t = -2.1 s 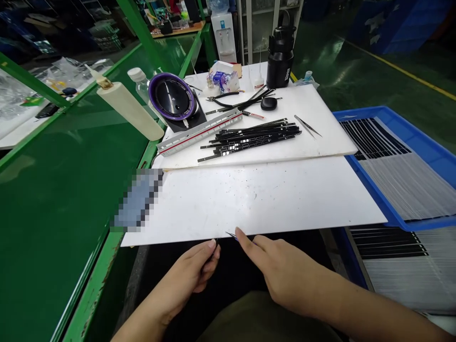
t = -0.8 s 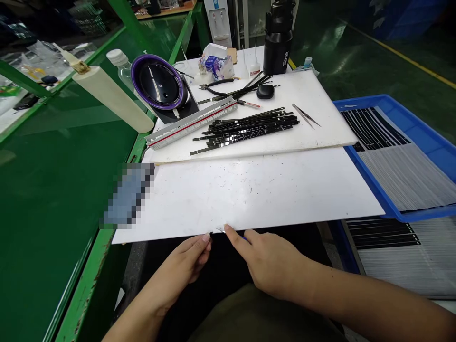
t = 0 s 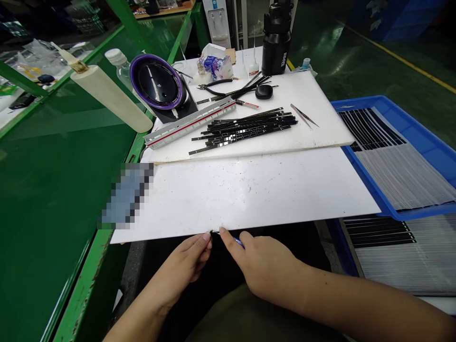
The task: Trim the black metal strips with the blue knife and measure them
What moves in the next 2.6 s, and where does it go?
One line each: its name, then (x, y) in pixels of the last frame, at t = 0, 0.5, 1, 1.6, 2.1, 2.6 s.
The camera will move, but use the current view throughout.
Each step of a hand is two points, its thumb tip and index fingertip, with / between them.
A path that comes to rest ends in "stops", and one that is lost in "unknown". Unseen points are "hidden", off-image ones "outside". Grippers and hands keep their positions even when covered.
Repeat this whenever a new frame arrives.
blue utility knife: (239, 242) (251, 194) (251, 187) (257, 194) stops
black metal strip: (212, 234) (200, 247) (220, 234) (245, 216) (256, 192) (256, 191)
left hand: (212, 231)/(210, 250) (204, 235)/(206, 252) (223, 236)/(229, 237) (216, 247)/(234, 255) (171, 223)/(197, 224) (180, 227)/(201, 225)
right hand: (249, 265)/(222, 231) (267, 217)/(247, 183) (265, 196)/(251, 184) (274, 174)/(270, 179) (320, 153)/(317, 154) (318, 155)/(316, 156)

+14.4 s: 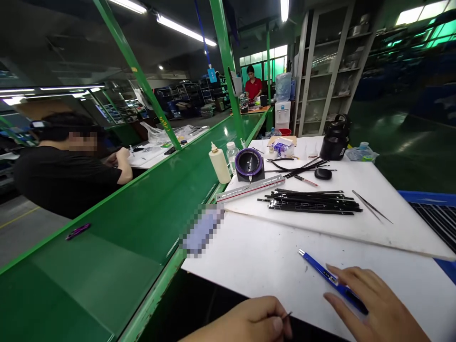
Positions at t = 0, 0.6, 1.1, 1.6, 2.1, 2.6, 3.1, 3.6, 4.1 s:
blue utility knife: (333, 279) (317, 300) (287, 310) (277, 307) stops
black metal strip: (288, 315) (254, 316) (256, 311) (259, 299) (260, 296) stops
left hand: (287, 322)/(288, 337) (254, 316)/(250, 337) (258, 302)/(259, 325) (259, 294)/(258, 316) (261, 293)/(256, 319) (262, 292)/(255, 321) stops
right hand: (328, 295)/(325, 266) (325, 299)/(302, 291) (295, 321)/(279, 291) (294, 331)/(273, 296) (298, 337)/(272, 296) outside/(273, 299) (297, 341)/(274, 298) outside/(274, 301) outside/(275, 299)

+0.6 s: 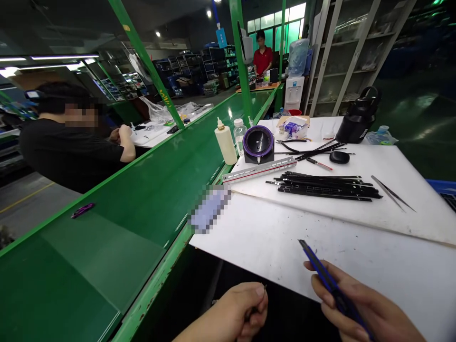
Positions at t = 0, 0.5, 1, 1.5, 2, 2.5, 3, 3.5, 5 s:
blue utility knife: (329, 283) (295, 289) (284, 285) (280, 283) (278, 282) (280, 283) (278, 283) (281, 284) (276, 285)
black metal strip: (262, 293) (263, 287) (266, 276) stops
left hand: (262, 293)/(258, 311) (266, 279)/(266, 299) (266, 272)/(265, 291) (268, 271)/(262, 294) (269, 270)/(261, 295) (269, 271)/(260, 295) (270, 271)/(260, 297) (271, 272)/(261, 297) (268, 271)/(261, 292)
right hand: (341, 283)/(314, 273) (304, 300)/(287, 271) (301, 308)/(280, 274) (304, 313)/(278, 274) (306, 323)/(279, 277) (303, 316)/(280, 276) (308, 327)/(280, 279) (305, 321)/(282, 278) (306, 338)/(280, 280)

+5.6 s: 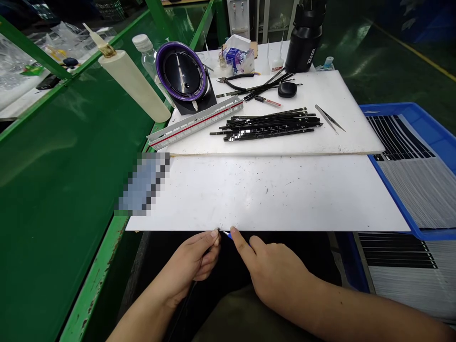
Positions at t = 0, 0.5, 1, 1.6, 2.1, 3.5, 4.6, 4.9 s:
right hand: (259, 265)/(233, 231) (259, 253)/(236, 225) (253, 251)/(233, 226) (257, 253)/(234, 228) (256, 254)/(235, 228) (257, 257)/(235, 230) (255, 257)/(234, 230) (257, 260)/(233, 231)

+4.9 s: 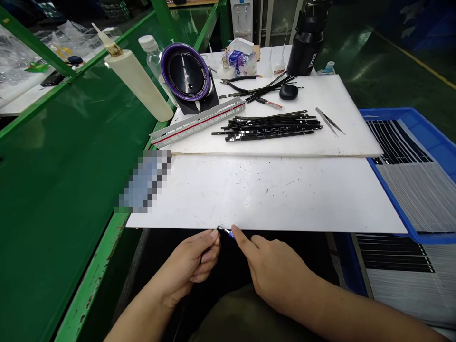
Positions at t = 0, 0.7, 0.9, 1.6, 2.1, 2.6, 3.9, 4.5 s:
blue utility knife: (232, 234) (233, 233) (233, 233) (234, 233) (244, 233) (239, 232) (231, 233) (231, 232)
black metal strip: (218, 229) (217, 230) (216, 229) (217, 229) (215, 242) (209, 239) (216, 229) (216, 228)
left hand: (219, 230)/(214, 247) (217, 229)/(213, 246) (217, 230)/(212, 246) (218, 230)/(211, 247) (219, 239)/(220, 252) (216, 232)/(217, 248) (218, 228)/(215, 249) (218, 228)/(213, 248)
right hand: (256, 259)/(233, 229) (252, 250)/(234, 226) (253, 250)/(233, 227) (253, 250)/(233, 226) (256, 247)/(239, 221) (254, 248)/(237, 225) (249, 249)/(230, 226) (252, 249)/(231, 226)

